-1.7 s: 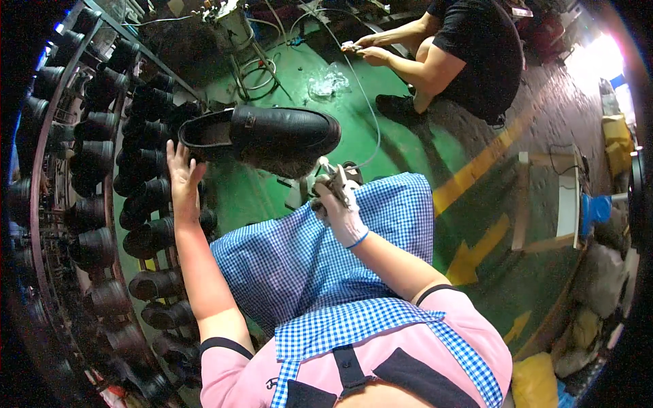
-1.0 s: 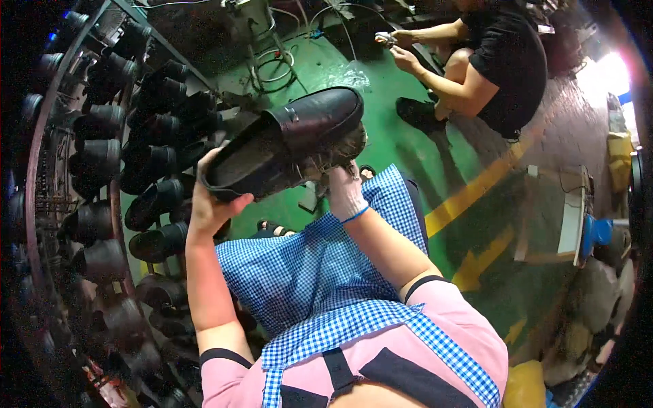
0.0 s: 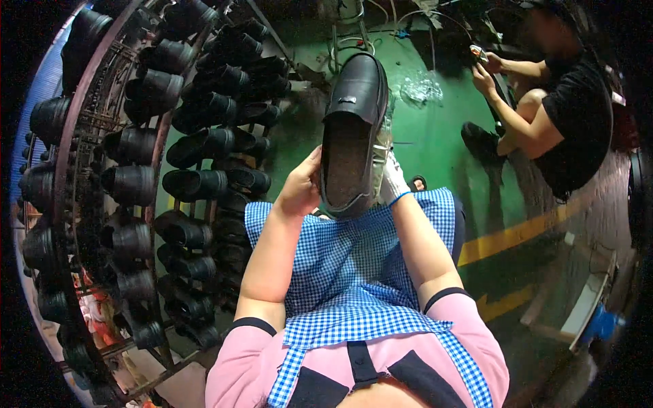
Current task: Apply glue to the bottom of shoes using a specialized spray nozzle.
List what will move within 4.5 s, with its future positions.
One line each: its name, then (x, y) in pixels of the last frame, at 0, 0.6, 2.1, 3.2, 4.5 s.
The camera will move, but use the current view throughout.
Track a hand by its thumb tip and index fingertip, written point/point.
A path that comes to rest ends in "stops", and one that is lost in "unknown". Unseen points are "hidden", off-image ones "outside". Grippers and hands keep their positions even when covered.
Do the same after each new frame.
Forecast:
metal glue spray gun with hose: (398, 154) (379, 148) (356, 172) (382, 198) (378, 199)
black leather loafer: (353, 133) (336, 140) (295, 189) (314, 181) (315, 179)
tape-wrapped rotating shoe stand: (382, 148) (363, 160) (323, 197) (339, 188) (343, 174)
left hand: (320, 154)/(341, 145) (318, 158)/(329, 151) (308, 203)/(318, 196) (316, 257)/(289, 229) (298, 272)/(324, 261)
right hand: (376, 143)/(365, 141) (370, 146)/(366, 155) (341, 175)/(339, 169) (366, 202)/(370, 183) (366, 208)/(362, 193)

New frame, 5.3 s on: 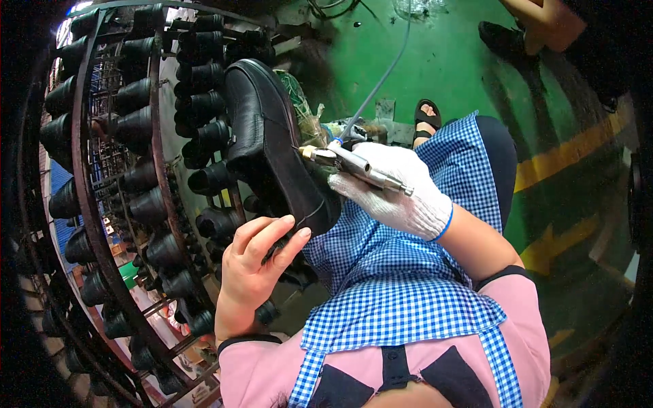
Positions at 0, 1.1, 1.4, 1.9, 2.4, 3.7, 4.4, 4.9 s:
metal glue spray gun with hose: (352, 164) (429, 211) (424, 152) (367, 93) (359, 151) (430, 220) (415, 114) (348, 138)
black leather loafer: (276, 148) (304, 152) (334, 123) (283, 142) (277, 150) (297, 161) (329, 98) (269, 149)
tape-wrapped rotating shoe stand: (304, 122) (310, 122) (311, 115) (312, 105) (313, 96) (280, 99) (297, 103) (307, 105)
left hand: (291, 244)/(309, 232) (329, 205)/(344, 166) (334, 121)/(315, 89) (283, 56)/(243, 55) (227, 99)/(208, 93) (326, 229)/(345, 197) (337, 90)/(312, 57) (272, 54)/(234, 68)
right hand: (333, 182)/(343, 170) (411, 227)/(422, 216) (402, 167)/(410, 153) (346, 109)/(359, 103) (341, 167)/(354, 159) (413, 233)/(423, 219) (395, 130)/(402, 119) (333, 150)/(339, 136)

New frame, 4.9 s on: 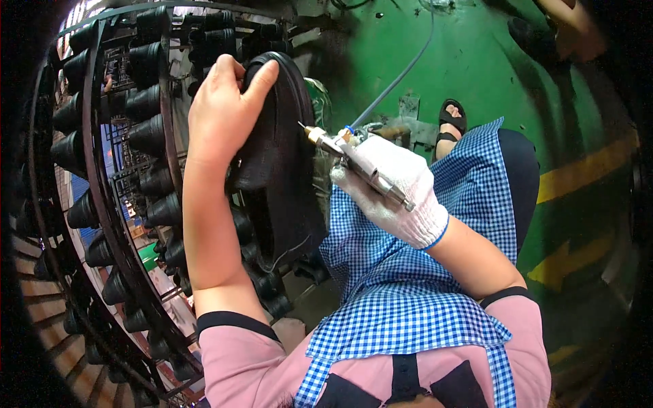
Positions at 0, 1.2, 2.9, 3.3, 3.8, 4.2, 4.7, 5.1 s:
metal glue spray gun with hose: (357, 161) (416, 188) (383, 135) (383, 134) (382, 140) (381, 144) (417, 187) (411, 226)
black leather loafer: (279, 163) (287, 161) (217, 321) stops
black leather loafer: hidden hidden (210, 303) (212, 304) (212, 304) (271, 161) (281, 166) (284, 168)
tape-wrapped rotating shoe stand: (319, 112) (322, 143) (306, 171) (306, 171) (306, 171) (306, 171) (336, 167) (333, 163)
left hand: (274, 67)/(238, 81) (226, 113)/(214, 112) (229, 304)/(213, 303) (227, 312)/(215, 310) (254, 356)/(233, 342) (321, 249)/(307, 240) (308, 250)/(323, 243) (312, 247)/(324, 237)
right hand: (341, 173)/(347, 159) (395, 211)/(397, 190) (355, 147)/(369, 99) (352, 157)/(369, 106) (355, 159)/(366, 113) (364, 162)/(360, 128) (396, 201)/(397, 192) (389, 242)/(394, 229)

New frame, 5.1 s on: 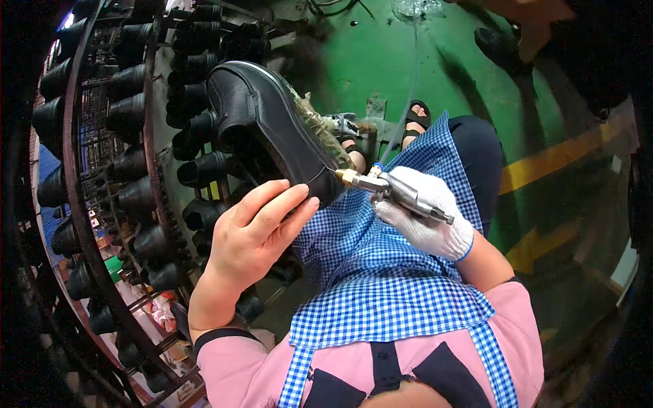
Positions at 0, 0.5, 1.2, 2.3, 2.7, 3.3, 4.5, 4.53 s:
metal glue spray gun with hose: (396, 193) (408, 196) (385, 108) (390, 193) (430, 212) (451, 208) (352, 170) (352, 175)
black leather loafer: (276, 133) (280, 136) (293, 122) (287, 160) (292, 166) (298, 156) (272, 127) (272, 129)
tape-wrapped rotating shoe stand: (321, 133) (320, 120) hidden (300, 116) (294, 116) (280, 113) (314, 131) (314, 132)
left hand: (298, 217)/(313, 202) (311, 198)/(326, 172) (308, 72)/(276, 57) (230, 94)/(238, 76) (227, 163)/(234, 101) (247, 154)/(224, 110) (291, 219)/(275, 212) (291, 219)/(275, 213)
right hand: (375, 209)/(379, 197) (384, 217)/(396, 203) (359, 123)/(369, 116) (372, 210)/(381, 198) (412, 231)/(417, 215) (428, 226)/(435, 209) (333, 180)/(340, 168) (333, 185)/(340, 173)

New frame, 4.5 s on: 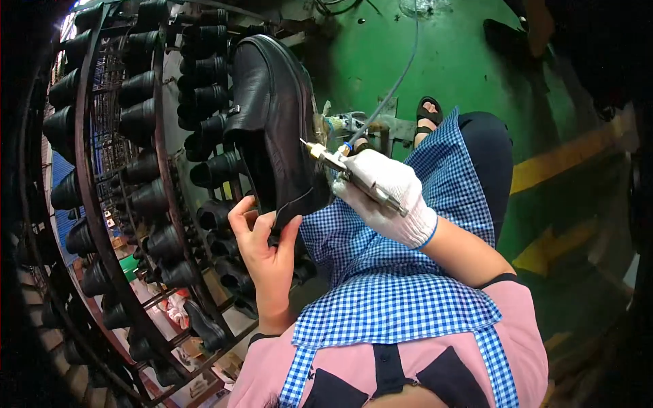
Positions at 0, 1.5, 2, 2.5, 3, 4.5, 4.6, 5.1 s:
metal glue spray gun with hose: (357, 175) (388, 126) (357, 133) (356, 139) (355, 126) (366, 143) (377, 141) (363, 144)
black leather loafer: (278, 131) (273, 118) (235, 297) (189, 318) hidden (186, 303) stops
black leather loafer: hidden hidden hidden (167, 293) (171, 282) (241, 162) (247, 161) (259, 157)
tape-wrapped rotating shoe stand: (320, 133) hidden (310, 121) stops
left hand: (298, 220)/(282, 214) (289, 213)/(262, 182) (255, 354)/(231, 340) (216, 335)/(207, 340) (187, 277)/(166, 280) (293, 237)/(295, 225) (289, 240)/(302, 229) (293, 238)/(303, 227)
right hand: (338, 186)/(345, 174) (370, 132)/(364, 109) (337, 142)/(343, 113) (326, 135)/(330, 118) (325, 143)/(347, 95) (354, 147)/(358, 134) (367, 149)/(368, 140) (342, 161)/(336, 142)

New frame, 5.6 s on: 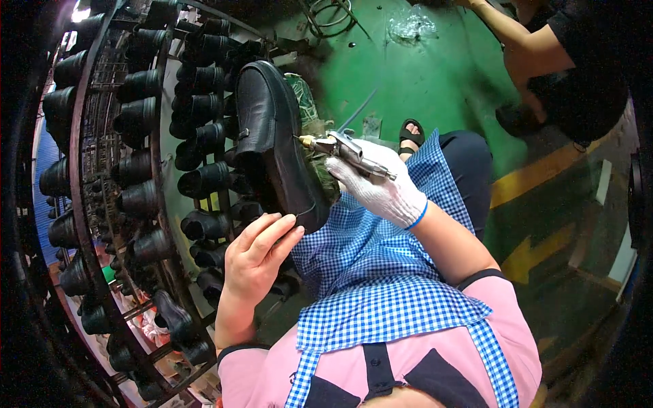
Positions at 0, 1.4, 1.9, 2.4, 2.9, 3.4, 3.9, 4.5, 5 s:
metal glue spray gun with hose: (349, 153) (413, 221) (420, 147) (368, 105) (363, 160) (388, 209) (425, 203) (443, 182) (401, 131)
black leather loafer: (278, 148) (350, 140) (375, 98) (305, 130) (295, 143) (299, 146) (308, 151) (317, 135) (304, 121)
tape-wrapped rotating shoe stand: (309, 128) (310, 131) (307, 119) (304, 110) (302, 102) (296, 104) (268, 110) hidden hidden
left hand: (289, 243)/(300, 229) (328, 215)/(345, 186) (354, 104)/(334, 77) (299, 51)/(261, 50) (274, 53)/(239, 62) (247, 67)/(252, 58) (233, 156)/(236, 107) (245, 167)/(227, 133) (262, 202)/(227, 176)
right hand: (330, 167)/(332, 156) (392, 236)/(404, 226) (400, 155)/(407, 150) (346, 114)/(358, 115) (345, 170)/(354, 163) (372, 219)/(383, 213) (405, 218)/(415, 205) (421, 193)/(432, 185) (379, 138)/(384, 118)

